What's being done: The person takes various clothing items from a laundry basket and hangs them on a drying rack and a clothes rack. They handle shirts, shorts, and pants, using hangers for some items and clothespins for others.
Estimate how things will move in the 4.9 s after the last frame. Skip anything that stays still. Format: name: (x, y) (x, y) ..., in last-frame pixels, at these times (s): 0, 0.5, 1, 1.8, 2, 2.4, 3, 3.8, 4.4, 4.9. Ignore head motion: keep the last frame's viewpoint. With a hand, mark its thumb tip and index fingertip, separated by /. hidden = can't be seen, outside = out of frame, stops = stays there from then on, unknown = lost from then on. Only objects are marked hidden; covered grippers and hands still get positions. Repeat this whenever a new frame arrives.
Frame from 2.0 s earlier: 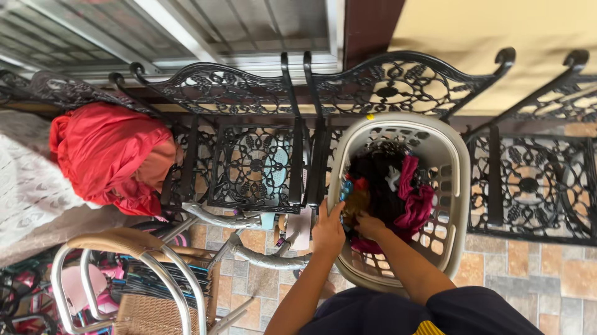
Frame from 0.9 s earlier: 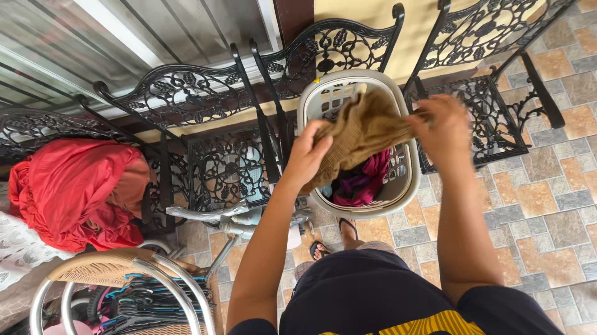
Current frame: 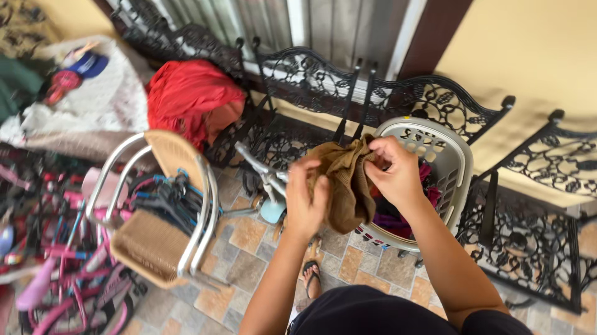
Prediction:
olive-brown shorts: (343, 181) (328, 241) (245, 317) outside outside outside outside outside outside outside
left hand: (333, 180)/(325, 164) (265, 238)/(266, 236) outside outside outside outside outside outside outside outside
right hand: (363, 161)/(369, 149) (358, 205)/(365, 195) (259, 238)/(267, 228) (238, 327)/outside (190, 305)/(184, 290) (72, 280)/(93, 260) outside outside outside outside

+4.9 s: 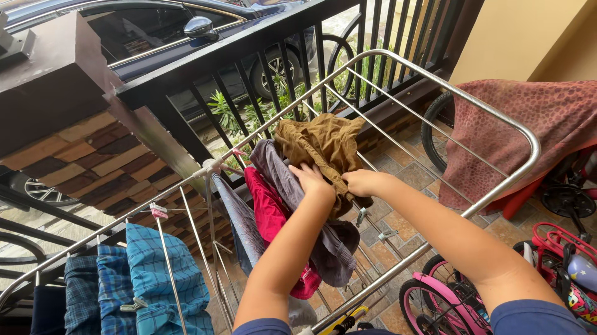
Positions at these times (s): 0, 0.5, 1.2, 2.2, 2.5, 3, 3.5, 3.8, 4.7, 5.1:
olive-brown shorts: (322, 149) (320, 155) (325, 167) (318, 177) (306, 163) (313, 177) (312, 163) (318, 168) (350, 186) (330, 177)
pale gray-green clothespin: (362, 216) (362, 216) (362, 216) (347, 214) (342, 208) (348, 208) (366, 214) (389, 239) (387, 250) (387, 250)
left hand: (332, 189)/(319, 164) (341, 202)/(334, 195) (288, 135)/(286, 136) (294, 125)/(289, 124) (262, 107)/(263, 109) (289, 109)/(286, 102) (348, 203)/(355, 197) (351, 205)/(360, 198) (389, 262)/(378, 243) (380, 210)/(366, 214)
right hand: (351, 183)/(346, 180) (323, 143)/(323, 155) (356, 195)/(367, 195) (352, 202)/(361, 205) (350, 201)/(357, 203) (354, 217)/(360, 214) (362, 218)/(372, 213) (376, 238)/(394, 239) (317, 164)/(312, 155) (301, 133)/(295, 126)

